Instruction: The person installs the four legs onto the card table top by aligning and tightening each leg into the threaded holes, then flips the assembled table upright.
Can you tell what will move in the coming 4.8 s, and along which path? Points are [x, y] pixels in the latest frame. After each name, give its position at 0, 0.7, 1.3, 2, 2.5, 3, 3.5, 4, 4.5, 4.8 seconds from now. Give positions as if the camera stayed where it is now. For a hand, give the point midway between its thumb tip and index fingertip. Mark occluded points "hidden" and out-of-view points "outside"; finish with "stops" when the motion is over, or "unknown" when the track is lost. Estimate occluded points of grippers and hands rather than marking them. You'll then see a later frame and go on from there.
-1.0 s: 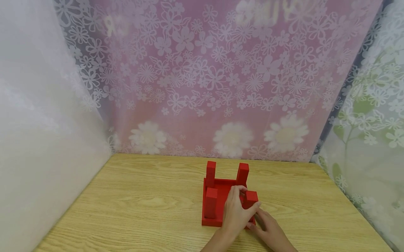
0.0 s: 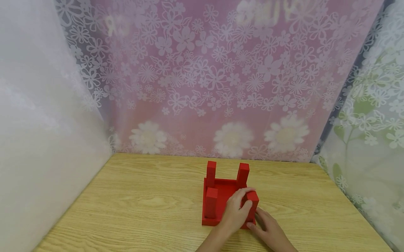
left hand: [256, 193] [257, 196] [257, 196] [254, 186] [218, 181] [211, 194] [212, 204] [216, 211] stops

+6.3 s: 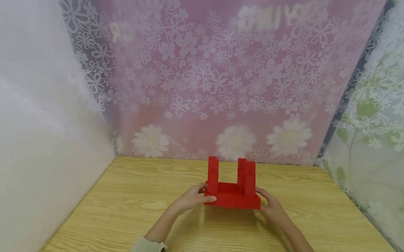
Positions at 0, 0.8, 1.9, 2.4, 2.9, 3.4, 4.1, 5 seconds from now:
red square table top: [231, 196] [231, 194] [229, 187] [226, 186] [224, 184] [221, 184] [220, 185] hidden
red table leg: [250, 178] [249, 174] [246, 162] [243, 156] [238, 152] [233, 154] hidden hidden
left hand: [216, 191] [212, 189] [211, 185] [207, 181] [205, 177] [201, 176] [199, 175] unknown
right hand: [255, 195] [254, 193] [253, 188] [252, 186] [250, 179] stops

